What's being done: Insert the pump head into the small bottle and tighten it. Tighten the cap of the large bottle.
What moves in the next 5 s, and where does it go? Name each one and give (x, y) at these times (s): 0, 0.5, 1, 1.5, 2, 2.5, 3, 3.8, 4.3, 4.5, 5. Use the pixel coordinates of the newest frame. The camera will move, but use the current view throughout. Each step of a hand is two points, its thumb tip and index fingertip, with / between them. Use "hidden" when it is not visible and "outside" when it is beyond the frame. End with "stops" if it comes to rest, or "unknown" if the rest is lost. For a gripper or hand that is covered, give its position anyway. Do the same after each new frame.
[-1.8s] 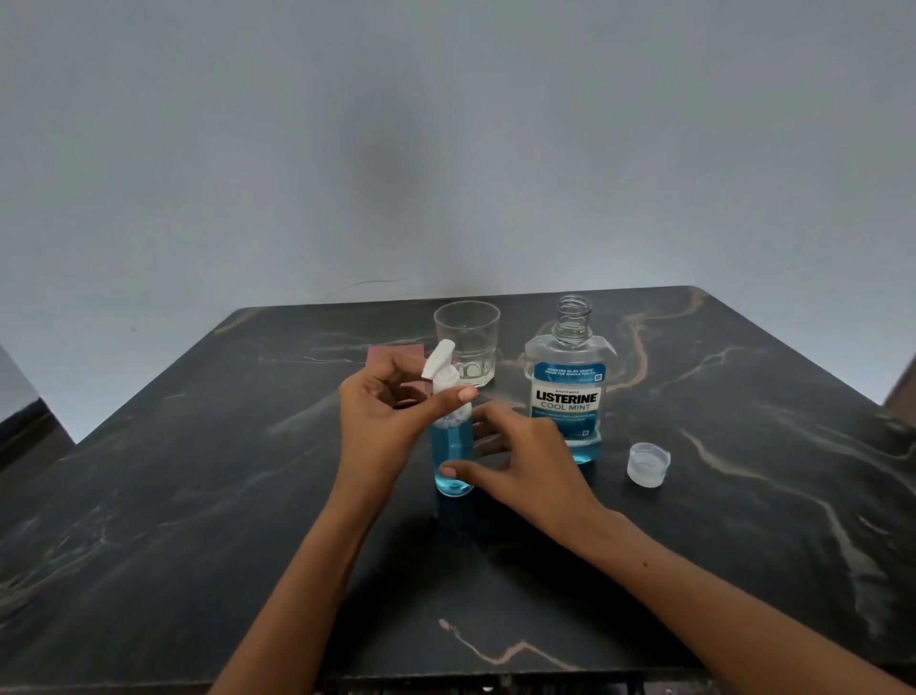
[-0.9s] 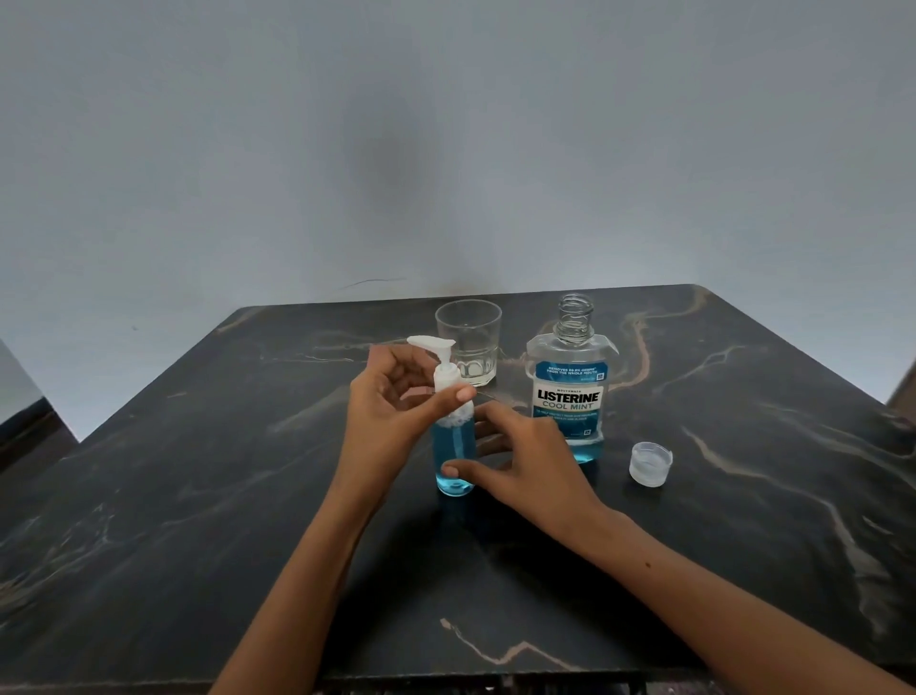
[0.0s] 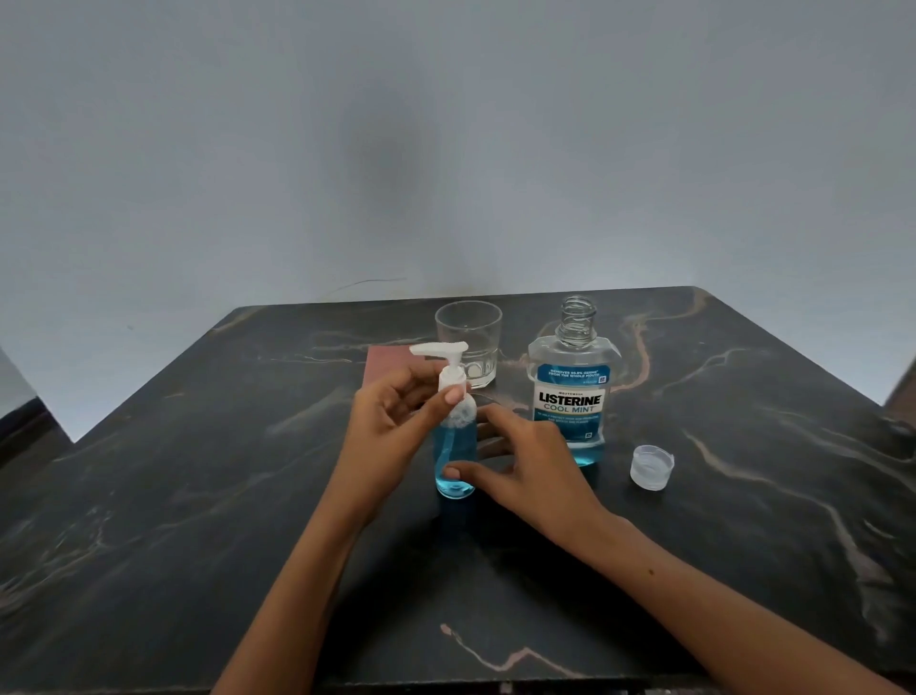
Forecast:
small clear bottle of blue liquid: (455, 451) (450, 449) (440, 443) (439, 441) (440, 444) (445, 426) stops
white pump head: (451, 364) (445, 363) (435, 360) stops
translucent bottle cap: (651, 467) (651, 467) (651, 467) (651, 467) (651, 467) (652, 465) (653, 462) (600, 299) (578, 307) stops
left hand: (458, 392)/(459, 365) (445, 388)/(460, 368) (438, 384)/(441, 364) (439, 385)/(435, 359) (424, 402)/(426, 359) (529, 449)/(530, 414) (584, 364)/(545, 306) (580, 365)/(559, 335) stops
right hand: (438, 465)/(457, 413) (433, 465)/(451, 409) (426, 460)/(441, 402) (429, 457)/(436, 405) (431, 471)/(443, 398) (635, 484)/(621, 465) (639, 489)/(650, 437) (617, 308)/(570, 284) (584, 314)/(551, 291) (564, 323)/(558, 292) (573, 330)/(563, 281)

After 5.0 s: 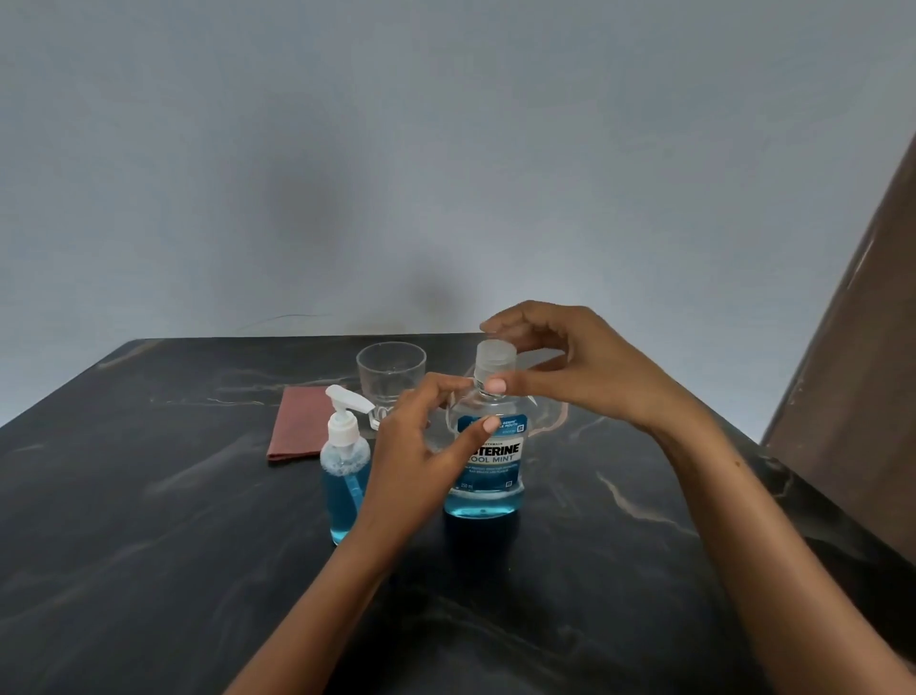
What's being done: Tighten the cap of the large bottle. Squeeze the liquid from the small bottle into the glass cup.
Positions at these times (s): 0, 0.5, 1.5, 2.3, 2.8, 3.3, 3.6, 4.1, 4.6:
small clear bottle of blue liquid: (346, 487) (346, 487) (346, 487) (329, 494) (326, 494) (330, 506) (395, 553) (491, 541) (512, 515)
white pump head: (343, 411) (343, 411) (343, 411) (335, 407) (329, 411) (330, 414) (401, 449) (500, 440) (524, 421)
large Listerine bottle: (487, 444) (488, 443) (580, 460) (552, 451) stops
translucent bottle cap: (495, 360) (496, 363) (584, 356) stops
clear glass cup: (391, 377) (391, 377) (391, 377) (392, 387) (402, 410) (424, 474) (425, 482) (425, 482) (425, 473)
left hand: (495, 416)/(478, 387) (495, 418)/(475, 387) (571, 422)/(529, 355) (360, 486)/(326, 439) (358, 494)/(326, 444) (362, 496)/(324, 446) (444, 555)/(375, 510) (469, 551)/(386, 503) (452, 502)/(410, 422)
right hand: (489, 381)/(481, 331) (501, 372)/(484, 338) (569, 394)/(565, 383) (371, 417)/(426, 372) (380, 435)/(434, 381) (419, 516)/(481, 422) (422, 531)/(452, 487) (475, 521)/(502, 469) (526, 487)/(524, 435)

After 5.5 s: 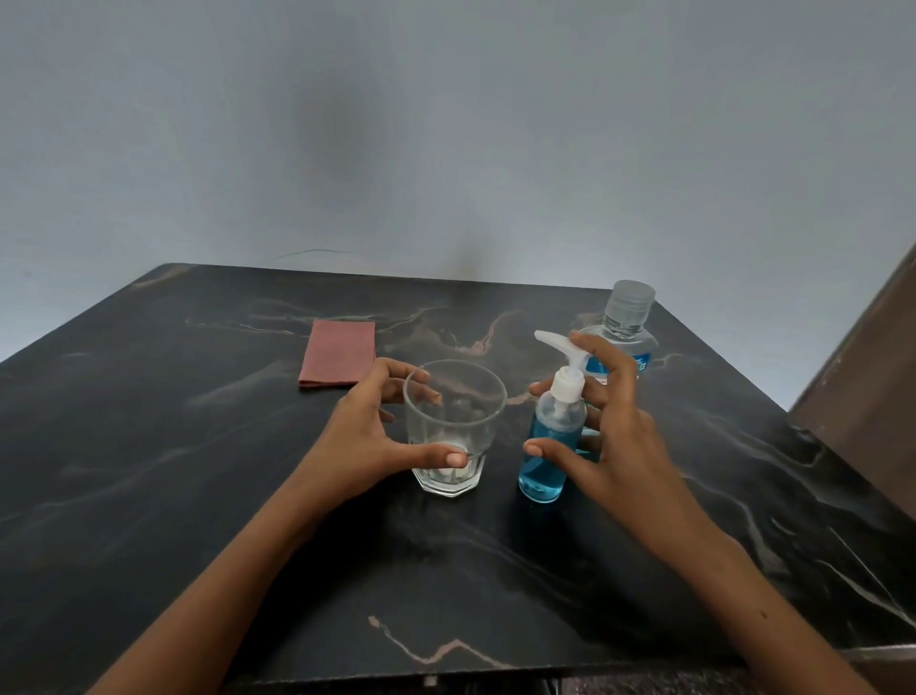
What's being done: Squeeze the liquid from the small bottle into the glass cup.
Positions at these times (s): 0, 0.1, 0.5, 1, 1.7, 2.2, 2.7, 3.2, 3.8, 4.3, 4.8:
small clear bottle of blue liquid: (551, 447) (550, 448) (578, 464) (574, 461) (579, 464) (576, 463) (574, 470) (536, 450) (484, 376) (476, 334) (481, 328)
white pump head: (570, 365) (568, 365) (532, 367) (514, 375) (518, 382) (519, 380) (521, 382) (548, 359) (495, 302) (488, 268) (488, 267)
clear glass cup: (454, 427) (453, 428) (451, 427) (452, 427) (452, 428) (452, 427) (451, 427) (442, 418) (422, 353) (423, 324) (422, 323)
left hand: (470, 461)/(432, 382) (468, 460)/(432, 383) (469, 463)/(433, 380) (468, 460)/(438, 376) (469, 459)/(438, 377) (470, 459)/(437, 377) (471, 459)/(438, 377) (465, 445)/(427, 368) (443, 365)/(405, 320) (439, 335)/(408, 297) (416, 329)/(377, 296)
right hand: (516, 445)/(562, 339) (519, 443)/(558, 334) (542, 453)/(510, 342) (525, 456)/(494, 347) (525, 459)/(489, 366) (522, 456)/(494, 366) (521, 459)/(494, 365) (509, 434)/(545, 313) (463, 355)/(507, 293) (463, 316)/(493, 275) (458, 343)/(503, 286)

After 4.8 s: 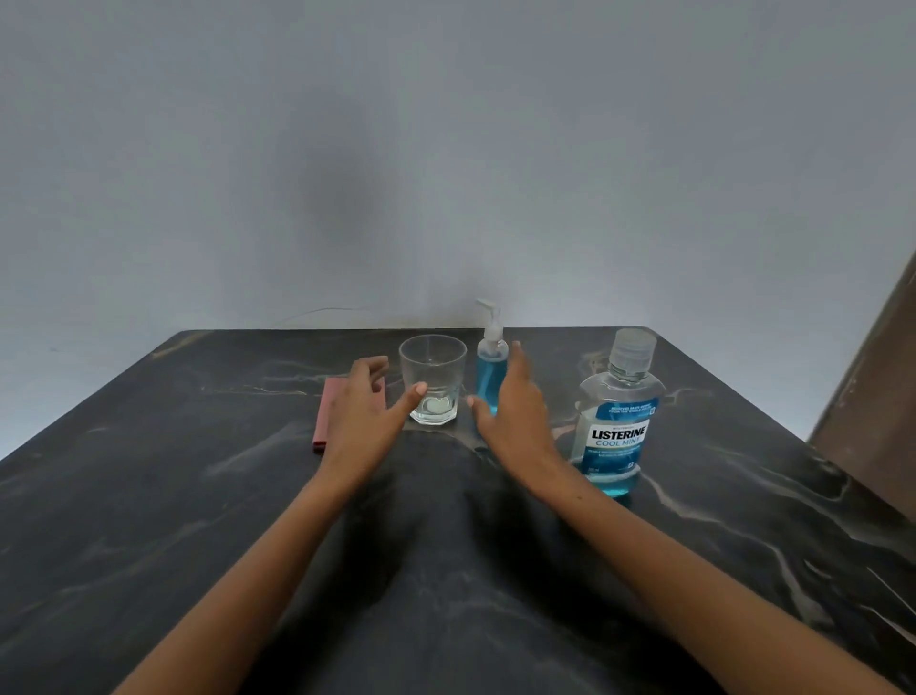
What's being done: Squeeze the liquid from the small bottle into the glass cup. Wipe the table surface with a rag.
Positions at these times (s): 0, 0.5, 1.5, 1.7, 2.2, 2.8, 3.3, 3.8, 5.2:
large Listerine bottle: (617, 428) (617, 428) (557, 355) stops
translucent bottle cap: (631, 350) (631, 350) (565, 296) stops
folded pink rag: (336, 410) (336, 410) (336, 410) (336, 410) (336, 410) (346, 404) (360, 401) (613, 501) (411, 525)
left hand: (426, 385)/(387, 354) (427, 425)/(415, 404) (387, 411)/(375, 399) (384, 409)/(371, 398) (348, 391)/(333, 378) (305, 387)/(298, 383) (319, 390)/(309, 386) (367, 517)/(373, 490) (319, 549)/(323, 523)
right hand: (467, 394)/(508, 336) (591, 504)/(638, 462) (517, 389)/(576, 360) (511, 385)/(572, 357) (451, 411)/(495, 347) (329, 434)/(342, 424) (383, 384)/(369, 384) (639, 514)/(610, 474) (426, 545)/(397, 504)

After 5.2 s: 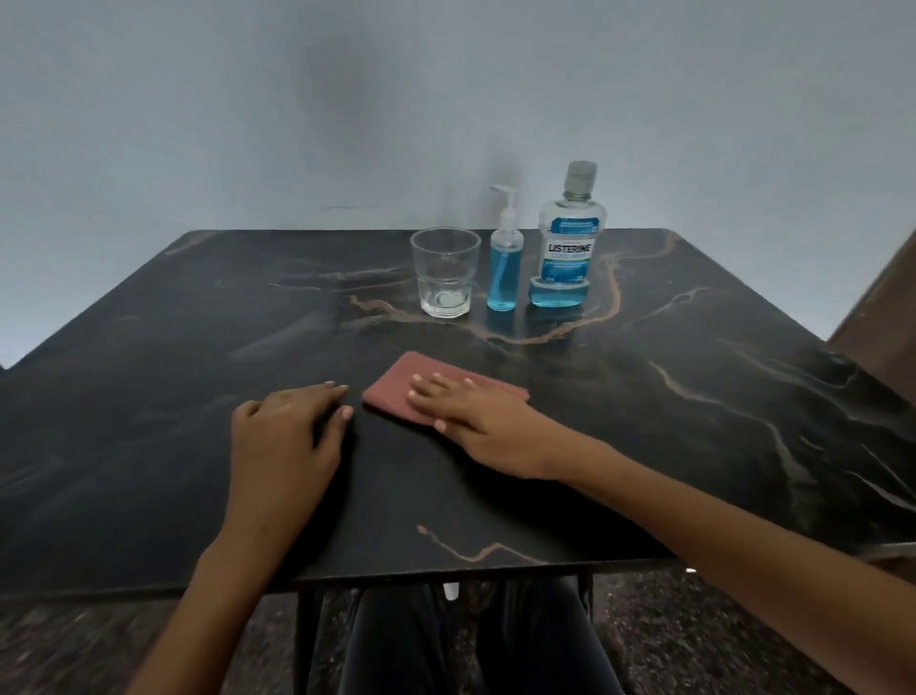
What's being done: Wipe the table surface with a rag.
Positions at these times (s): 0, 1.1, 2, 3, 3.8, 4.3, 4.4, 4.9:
folded pink rag: (429, 390) (441, 424) (631, 438) (475, 487) (371, 348) (365, 333) (368, 327) (367, 302)
left hand: (344, 418)/(346, 397) (369, 445)/(355, 404) (357, 460)/(355, 407) (328, 392)/(343, 389) (341, 335)/(340, 313) (366, 367)/(374, 340) (360, 358)/(371, 331) (350, 329)/(362, 308)
right hand: (443, 416)/(415, 383) (468, 455)/(409, 432) (647, 473)/(600, 429) (519, 471)/(481, 495) (366, 318)/(366, 320) (390, 360)/(375, 332) (385, 353)/(376, 325) (375, 326)/(373, 300)

